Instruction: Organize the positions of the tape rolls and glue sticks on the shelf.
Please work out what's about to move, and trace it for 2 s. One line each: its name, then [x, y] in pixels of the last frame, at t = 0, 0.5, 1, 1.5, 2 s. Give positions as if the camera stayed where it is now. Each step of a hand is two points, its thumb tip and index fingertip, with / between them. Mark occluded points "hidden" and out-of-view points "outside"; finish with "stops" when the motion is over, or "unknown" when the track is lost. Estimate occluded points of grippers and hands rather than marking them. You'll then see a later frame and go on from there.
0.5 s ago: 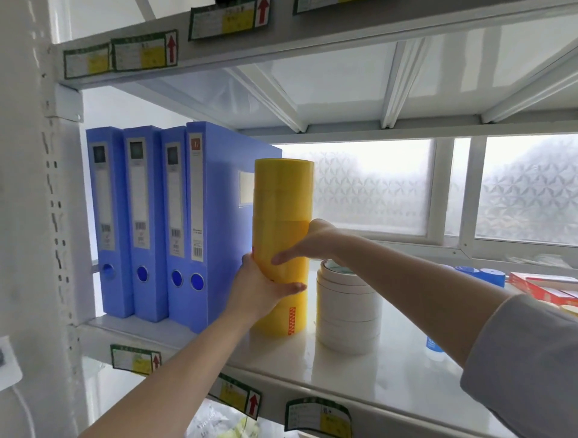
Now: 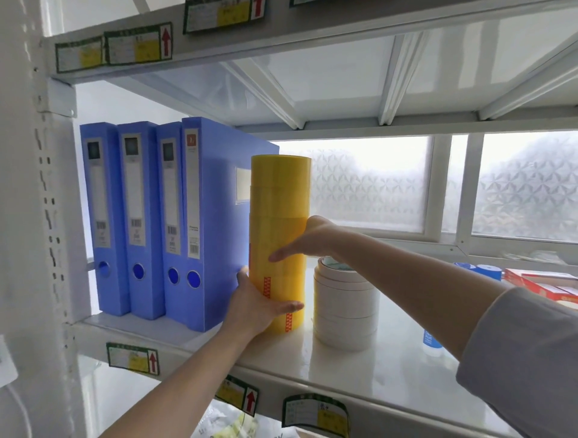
left hand: [301, 297]/[251, 264] [299, 298]/[258, 270] [301, 260]/[246, 224] [300, 227]/[265, 198] [288, 232]/[254, 181]
right hand: [265, 255]/[288, 229] [266, 256]/[290, 230] [270, 228]/[299, 224] [267, 219]/[294, 218] [297, 226]/[321, 201]

